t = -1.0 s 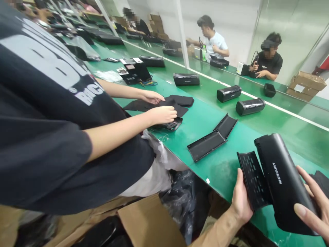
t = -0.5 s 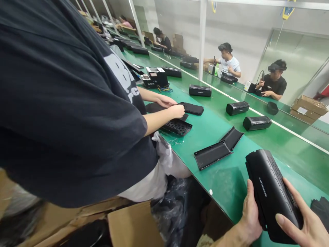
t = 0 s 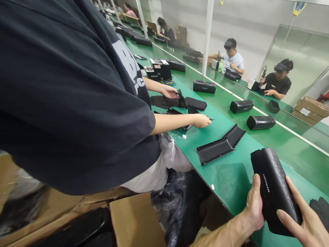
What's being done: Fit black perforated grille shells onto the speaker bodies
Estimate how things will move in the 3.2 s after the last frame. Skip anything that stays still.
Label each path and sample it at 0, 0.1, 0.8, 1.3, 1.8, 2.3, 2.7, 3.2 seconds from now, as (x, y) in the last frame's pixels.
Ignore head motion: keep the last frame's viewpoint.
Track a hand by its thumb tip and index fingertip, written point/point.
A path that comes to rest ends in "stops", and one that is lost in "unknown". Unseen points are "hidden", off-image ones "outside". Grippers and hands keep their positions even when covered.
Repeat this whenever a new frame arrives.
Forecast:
black speaker body with logo: (276, 191) (277, 190) (294, 195) (289, 190) (289, 187) (288, 199) (289, 204) (287, 199)
black perforated grille shell: (266, 196) (268, 197) (284, 203) (285, 201) (285, 206) (285, 211) (286, 218) (285, 214)
left hand: (255, 174)/(274, 179) (256, 172)/(277, 178) (271, 181)/(263, 147) (265, 184)/(262, 154) (283, 194)/(265, 148) (270, 192)/(262, 164) (270, 200)/(265, 169) (263, 193)/(261, 164)
right hand: (279, 208)/(284, 178) (281, 203)/(285, 174) (308, 217)/(312, 196) (320, 217)/(316, 187) (295, 207)/(301, 177) (313, 223)/(311, 188) (314, 228)/(312, 199) (318, 235)/(312, 194)

